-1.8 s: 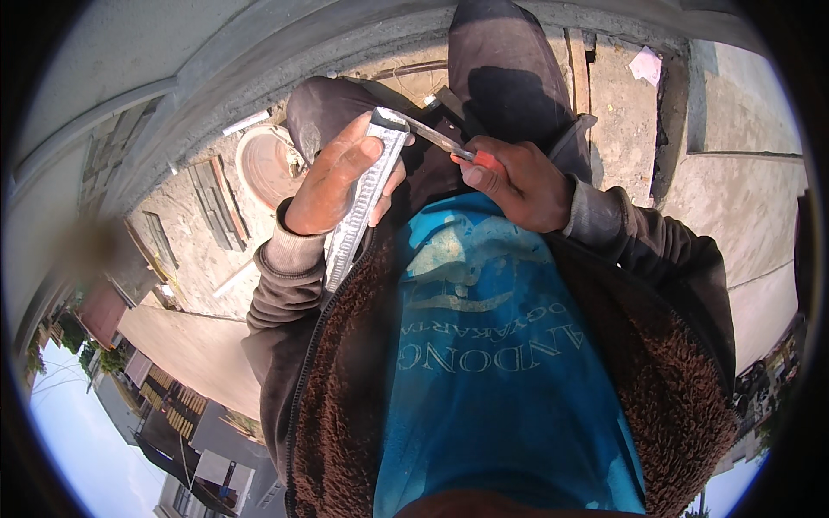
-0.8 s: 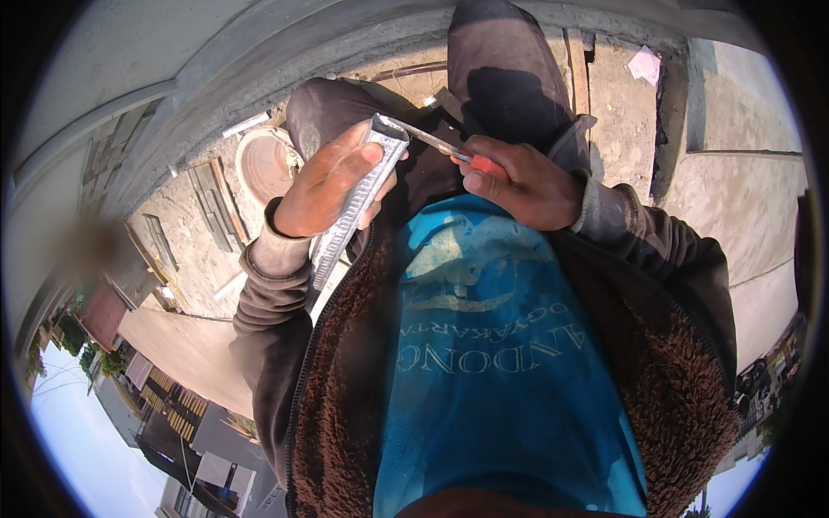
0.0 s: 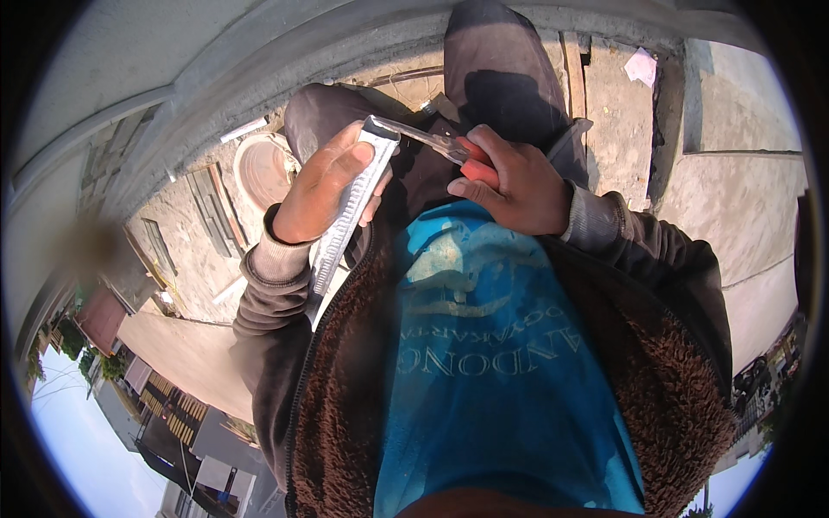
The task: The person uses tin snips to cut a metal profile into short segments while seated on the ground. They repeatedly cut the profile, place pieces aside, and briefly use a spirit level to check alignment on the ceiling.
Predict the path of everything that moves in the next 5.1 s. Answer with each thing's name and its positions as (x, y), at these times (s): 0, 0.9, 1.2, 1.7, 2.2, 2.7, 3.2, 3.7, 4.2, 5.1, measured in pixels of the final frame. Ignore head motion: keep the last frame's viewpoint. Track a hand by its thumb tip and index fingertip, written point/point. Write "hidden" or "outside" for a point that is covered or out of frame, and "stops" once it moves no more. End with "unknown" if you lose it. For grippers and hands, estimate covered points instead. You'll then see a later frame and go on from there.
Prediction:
silver hollow metal profile: (355, 202) (368, 209) (367, 205) (371, 208) (366, 205) (370, 216) (375, 225) (377, 229) (380, 229) outside
orange-handled tin snips: (453, 149) (455, 157) (453, 161) (450, 170) (444, 161) (462, 160) (464, 169) (464, 173) (465, 172) (499, 66)
left hand: (365, 141)/(389, 152) (369, 146)/(400, 160) (369, 149)/(394, 159) (374, 163)/(391, 153) (361, 148)/(401, 161) (337, 146)/(402, 205) (352, 162)/(408, 228) (348, 165)/(409, 235) (356, 161)/(411, 233) unknown
right hand: (458, 187)/(466, 144) (463, 187)/(448, 173) (462, 188)/(443, 180) (464, 194)/(448, 196) (455, 196)/(453, 180) (465, 212)/(466, 157) (470, 221)/(469, 162) (473, 222)/(474, 164) (475, 224)/(476, 163) (505, 67)/(473, 78)

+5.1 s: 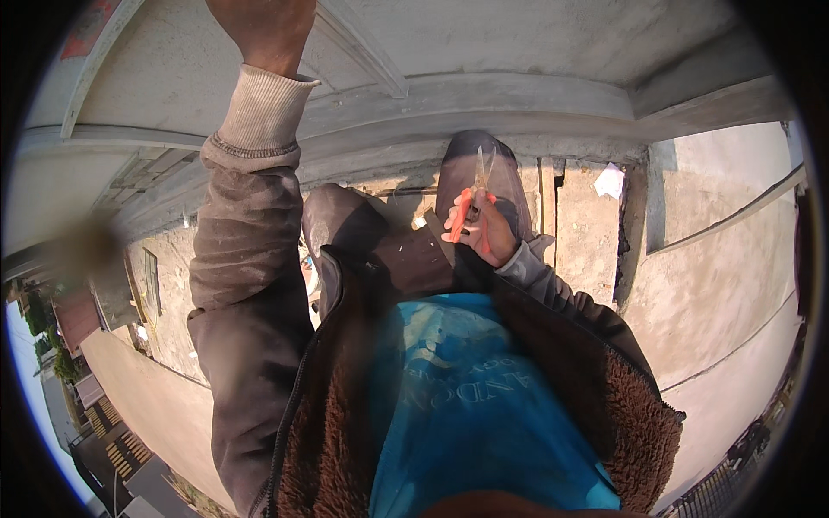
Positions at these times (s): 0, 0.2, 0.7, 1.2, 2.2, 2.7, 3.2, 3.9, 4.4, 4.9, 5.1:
silver hollow metal profile: (356, 41) (389, 39) (370, 9) (369, 11) (379, 60) (391, 58) (402, 56) outside outside outside outside
right hand: (483, 192)/(458, 201) (481, 193)/(456, 201) (479, 193)/(455, 203) (474, 197)/(452, 206) (470, 196)/(450, 205) (467, 195)/(449, 207) (471, 196)/(453, 210) (473, 198)/(453, 204) (502, 193)/(474, 196) (478, 192)/(457, 197) (470, 198)/(456, 202)

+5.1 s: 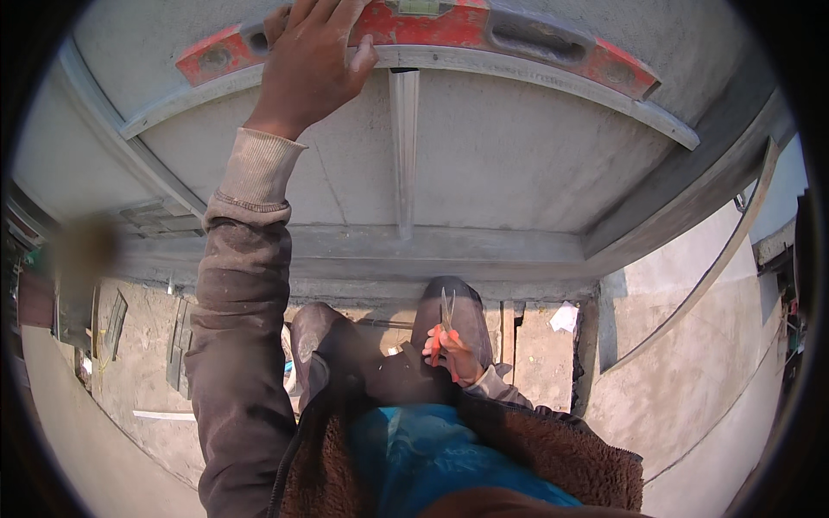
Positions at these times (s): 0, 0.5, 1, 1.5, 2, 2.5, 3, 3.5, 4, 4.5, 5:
silver hollow metal profile: (404, 153) (404, 153) (404, 153) (404, 153) (404, 153) (399, 144) (387, 153) (379, 170) (378, 154) (380, 142) (389, 142)
orange-handled tin snips: (446, 329) (448, 328) (467, 318) (463, 312) (455, 184) (435, 166) (423, 160) (414, 164) (403, 162) (393, 169) (380, 173)
red spirit level: (421, 22) (416, 25) (227, 87) (312, 151) (365, 136) (372, 140) (331, 165) (178, 264) (190, 258) (255, 172) (257, 175)
left hand: (381, 31)/outside (373, 20)/outside (209, 53)/(210, 40) (338, 142)/(311, 133) (402, 163)/(371, 149) (405, 162)/(377, 146) (360, 173)/(321, 149) (155, 263)/(165, 250) (168, 254)/(186, 240) (232, 182)/(235, 165) (224, 198)/(236, 171)
right hand: (445, 330)/(431, 333) (445, 329)/(432, 331) (447, 329)/(456, 317) (444, 321)/(455, 313) (424, 188)/(446, 174) (403, 172)/(430, 154) (396, 168)/(426, 154) (383, 174)/(422, 152) (386, 171)/(411, 153) (383, 178)/(402, 156) (378, 184)/(391, 158)

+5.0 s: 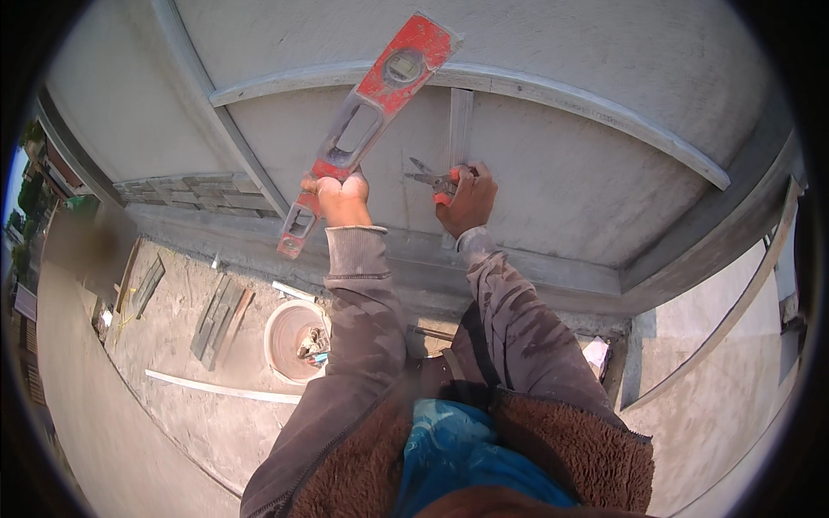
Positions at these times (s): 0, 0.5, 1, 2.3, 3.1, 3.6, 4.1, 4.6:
silver hollow metal profile: (459, 153) (470, 152) (466, 155) (471, 157) (474, 154) (474, 156) (460, 204) (461, 194)
orange-handled tin snips: (443, 184) (469, 177) (468, 179) (476, 181) (477, 174) (487, 172) stops
red spirit level: (330, 168) (356, 148) (389, 142) (395, 156) (415, 146) (429, 144) (441, 190) (445, 156)
left hand: (297, 182)/(311, 161) (320, 148)/(339, 129) (366, 126)/(373, 124) (420, 157)/(381, 122) (445, 151)/(379, 111) (461, 154)/(395, 110) (463, 147)/(407, 101) (469, 150)/(413, 107)
right hand: (440, 194)/(455, 171) (458, 190)/(476, 170) (459, 186)/(476, 169) (458, 183)/(482, 173) (458, 176)/(482, 170) (452, 174)/(491, 174) (460, 166)/(493, 169) (459, 171)/(488, 166)

